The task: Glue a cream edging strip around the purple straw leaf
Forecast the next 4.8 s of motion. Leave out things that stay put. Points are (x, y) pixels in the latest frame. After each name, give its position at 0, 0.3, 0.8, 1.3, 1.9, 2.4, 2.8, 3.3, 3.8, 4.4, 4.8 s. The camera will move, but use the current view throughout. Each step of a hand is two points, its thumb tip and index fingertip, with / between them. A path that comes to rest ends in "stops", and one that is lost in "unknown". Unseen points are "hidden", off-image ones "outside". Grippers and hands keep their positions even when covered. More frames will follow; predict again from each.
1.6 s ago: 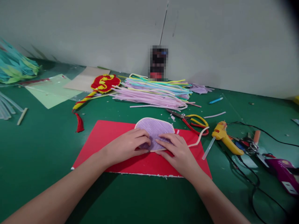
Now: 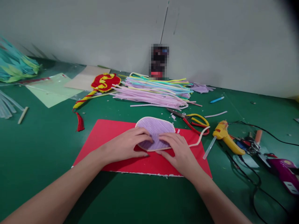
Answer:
left hand: (148, 155)/(153, 144) (148, 154)/(152, 145) (148, 150)/(152, 145) (147, 149)/(151, 145) (147, 148)/(152, 146) stops
right hand: (159, 151)/(158, 139) (159, 150)/(159, 143) (159, 151)/(158, 144) (159, 151)/(159, 144) (158, 151)/(160, 144) (159, 150)/(159, 144) (159, 150)/(159, 144) (163, 148)/(159, 143) (163, 148)/(159, 144) (170, 146)/(163, 140) (228, 140)/(228, 129)

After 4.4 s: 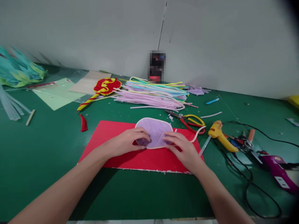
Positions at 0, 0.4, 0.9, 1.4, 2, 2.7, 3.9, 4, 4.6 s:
purple straw leaf with cream edging strip: (154, 133) (154, 133) (154, 133) (155, 133) (152, 110) (165, 90) (164, 100) (163, 100) (157, 93)
left hand: (145, 146)/(151, 144) (145, 147)/(150, 144) (138, 131)/(140, 130) (140, 134)/(136, 131) (141, 96)/(138, 94) (153, 81)/(151, 83) (151, 81)/(151, 86) (151, 81)/(151, 86) (142, 72)/(142, 79)
right hand: (167, 144)/(161, 139) (223, 139)/(222, 128) (215, 137)/(220, 130) (218, 137)/(219, 133) (201, 106)/(196, 102) (180, 77)/(170, 82) (180, 85)/(172, 88) (179, 84)/(171, 87) (172, 90)/(167, 94)

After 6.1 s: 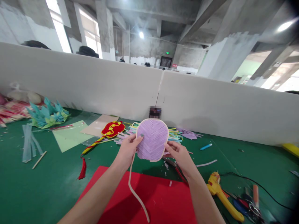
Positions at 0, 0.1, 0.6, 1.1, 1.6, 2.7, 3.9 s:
left hand: (146, 137)/(145, 136) (148, 139)/(147, 137) (151, 141)/(150, 141) (149, 139)/(148, 138) (148, 139)/(147, 138) (146, 137)/(145, 136) (145, 136)/(143, 135)
right hand: (164, 145)/(161, 144) (163, 145)/(160, 143) (166, 141)/(164, 145) (161, 147)/(162, 146) (163, 145)/(161, 145) (167, 139)/(160, 145) (155, 155)/(155, 153)

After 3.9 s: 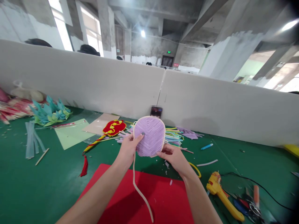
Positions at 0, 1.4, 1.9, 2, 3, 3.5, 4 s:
purple straw leaf with cream edging strip: (149, 136) (150, 138) (151, 138) (151, 138) (156, 135) stops
left hand: (146, 134)/(144, 133) (147, 136)/(145, 134) (147, 135)/(145, 134) (147, 135)/(145, 134) (151, 138)/(149, 137) stops
right hand: (156, 153)/(156, 151) (159, 148)/(160, 151) (159, 148)/(163, 153) (159, 147)/(161, 152) (166, 141)/(165, 143) (161, 147)/(161, 148) (161, 146)/(160, 146)

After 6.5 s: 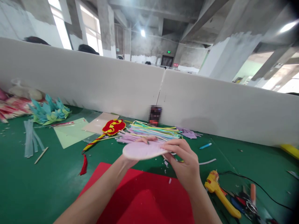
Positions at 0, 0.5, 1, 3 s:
purple straw leaf with cream edging strip: (146, 150) (145, 160) (144, 156) (146, 162)
right hand: (164, 150)/(161, 148) (165, 163)/(165, 155) (165, 158)/(167, 147) (164, 165)/(165, 167)

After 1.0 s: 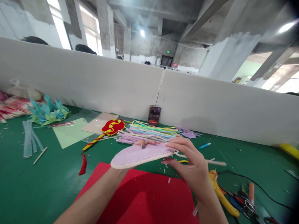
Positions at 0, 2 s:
purple straw leaf with cream edging strip: (143, 156) (144, 161)
right hand: (164, 158)/(165, 147) (162, 165)/(163, 166)

